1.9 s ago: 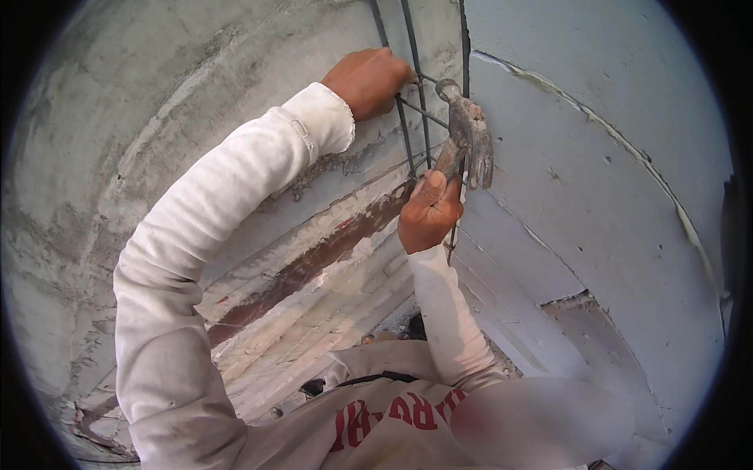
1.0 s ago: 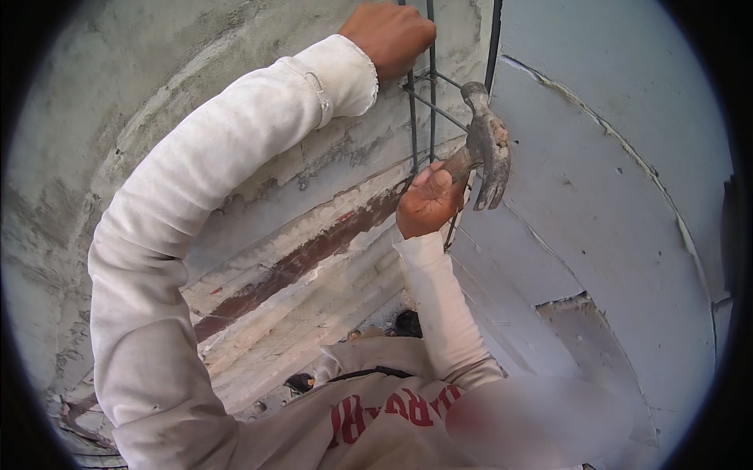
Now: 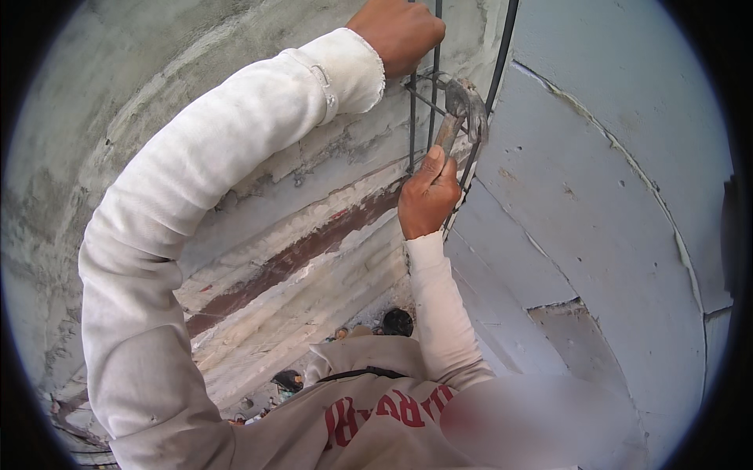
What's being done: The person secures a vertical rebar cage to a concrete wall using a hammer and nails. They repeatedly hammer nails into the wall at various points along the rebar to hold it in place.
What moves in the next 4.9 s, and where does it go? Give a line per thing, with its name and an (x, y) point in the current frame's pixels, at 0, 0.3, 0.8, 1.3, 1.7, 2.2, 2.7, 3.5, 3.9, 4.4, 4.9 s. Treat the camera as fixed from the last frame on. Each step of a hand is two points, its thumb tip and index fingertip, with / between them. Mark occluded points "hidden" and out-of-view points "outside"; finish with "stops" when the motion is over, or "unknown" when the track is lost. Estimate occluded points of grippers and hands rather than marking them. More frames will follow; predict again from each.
claw hammer with wooden handle: (452, 127) (452, 125) (452, 121) (449, 119) (444, 113) (449, 242) (439, 290) hidden hidden (431, 391) (426, 391)
left hand: (412, 41)/(410, 45) (406, 49)/(411, 48) (407, 49)/(412, 46) (401, 49)/(412, 45) (409, 51)/(410, 50) (405, 58)/(416, 55) (395, 71)/(396, 46) unknown
right hand: (434, 155)/(428, 168) (434, 154)/(427, 166) (434, 147)/(428, 163) (428, 142)/(423, 161) (427, 141)/(423, 160) (441, 264)/(436, 271) (433, 311)/(434, 313) (439, 346)/(440, 343) (438, 342)/(442, 342) (430, 402)/(438, 407) (425, 400)/(429, 402)

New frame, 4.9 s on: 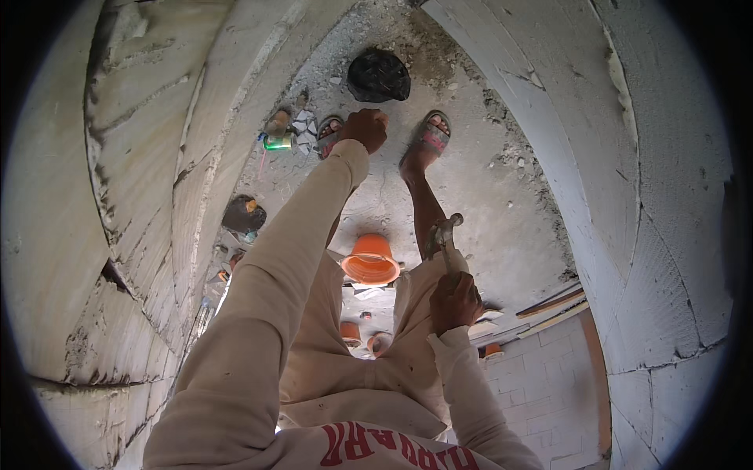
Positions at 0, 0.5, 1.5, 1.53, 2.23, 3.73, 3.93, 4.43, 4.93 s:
claw hammer with wooden handle: (451, 250) (473, 261) (461, 251) (459, 246) (383, 303) hidden hidden hidden hidden
left hand: (376, 122)/(380, 120) (353, 92)/(347, 84) (340, 72)/(342, 70) (335, 71)/(337, 70) unknown
right hand: (450, 273)/(459, 277) (469, 276)/(479, 282) (460, 274)/(471, 277) (458, 272)/(470, 275) (376, 354)/(417, 318) unknown

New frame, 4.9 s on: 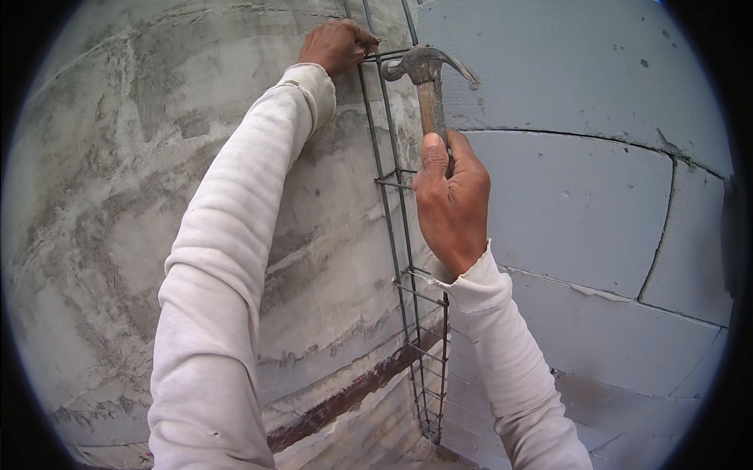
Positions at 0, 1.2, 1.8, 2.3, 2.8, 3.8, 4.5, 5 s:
claw hammer with wooden handle: (431, 106) (408, 40) (396, 46) (395, 44) (405, 38) (390, 42) (398, 42) (398, 32)
left hand: (367, 50)/(374, 41) (361, 48)/(373, 42) (367, 46)/(372, 38) (380, 43)/(371, 33) (359, 38)/(361, 31) (366, 40)/(368, 32) stops
right hand: (431, 141)/(426, 153) (392, 66)/(405, 68) (388, 66)/(403, 71) (387, 72)/(401, 75) (380, 66)/(393, 73) (382, 69)/(402, 69) (374, 71)/(393, 74) (364, 69)/(388, 68)

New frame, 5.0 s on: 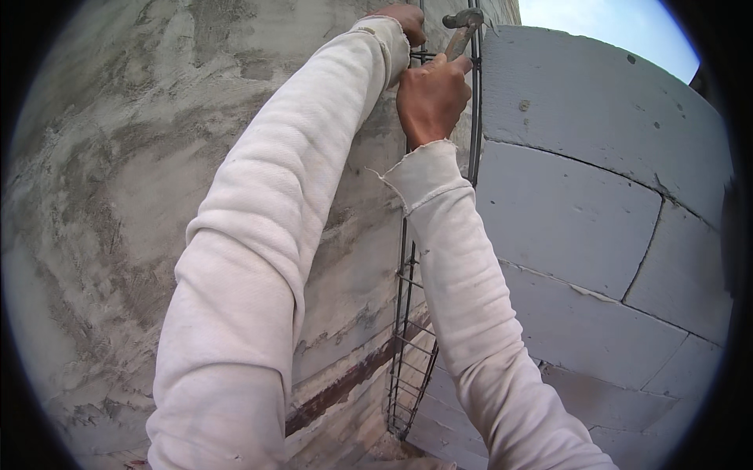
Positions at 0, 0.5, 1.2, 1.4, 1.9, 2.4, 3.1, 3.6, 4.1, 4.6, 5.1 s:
claw hammer with wooden handle: (459, 41) (459, 48) (458, 44) (487, 115) (458, 244) (396, 340) (442, 449) (448, 445) (461, 452) outside outside
left hand: (411, 41)/(411, 33) (410, 38)/(411, 27) (417, 37)/(416, 27) (410, 40)/(409, 31) (394, 54)/(406, 37) (392, 55)/(407, 35) (405, 305)/(401, 311) (429, 287)/(437, 288) (423, 293)/(426, 292) outside outside
right hand: (421, 64)/(437, 70) (430, 69)/(440, 78) (444, 66)/(456, 77) (474, 140)/(468, 143) (450, 271)/(445, 258) (401, 361)/(397, 343) (449, 457)/(451, 453) (459, 454)/(460, 448) (470, 461)/(474, 461) outside outside

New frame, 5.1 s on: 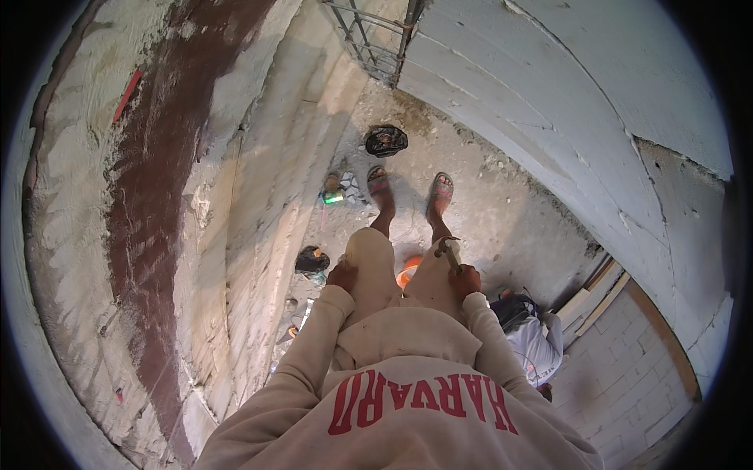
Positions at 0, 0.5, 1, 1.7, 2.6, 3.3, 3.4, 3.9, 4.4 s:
claw hammer with wooden handle: (452, 257) (461, 251) (466, 248) (421, 122) (396, 79) (393, 84) (387, 85) (349, 67) (352, 59)
left hand: (354, 266)/(349, 261) (375, 222)/(363, 216) (345, 0)/outside outside outside outside outside outside outside
right hand: (450, 269)/(457, 271) (460, 263)/(464, 266) (466, 261)/(469, 265) (437, 147)/(442, 137) (415, 104)/(417, 86) (409, 104)/(415, 94) (404, 105)/(409, 94) (367, 81)/(371, 73) (376, 78)/(374, 72)

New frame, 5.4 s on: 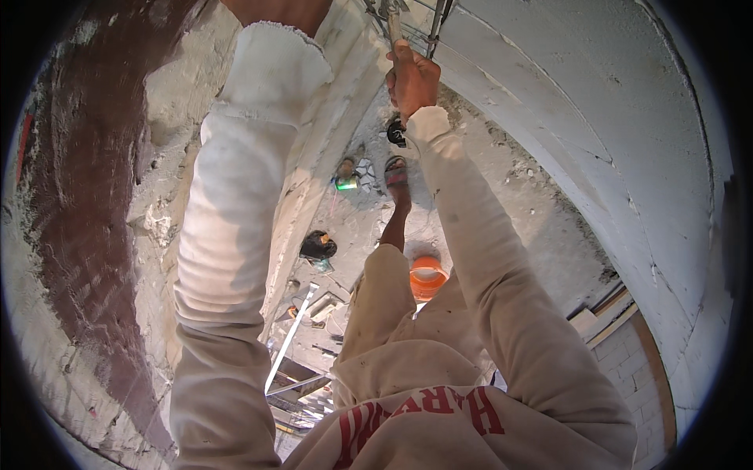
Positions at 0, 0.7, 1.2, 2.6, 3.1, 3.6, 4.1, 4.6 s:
claw hammer with wooden handle: (395, 29) (383, 72) (383, 39) (396, 174) (397, 150) (401, 115) (392, 50) (391, 43)
left hand: outside (347, 70)/(360, 76) (371, 228)/(376, 227) (376, 146)/(382, 162) (373, 145)/(373, 160) (387, 74)/(374, 58) outside outside
right hand: (401, 44)/(387, 61) (402, 85)/(417, 70) (399, 58)/(411, 47) (413, 187)/(419, 167) (406, 187)/(414, 149) (403, 124)/(407, 117) (390, 63)/(392, 64) (390, 68)/(391, 55)

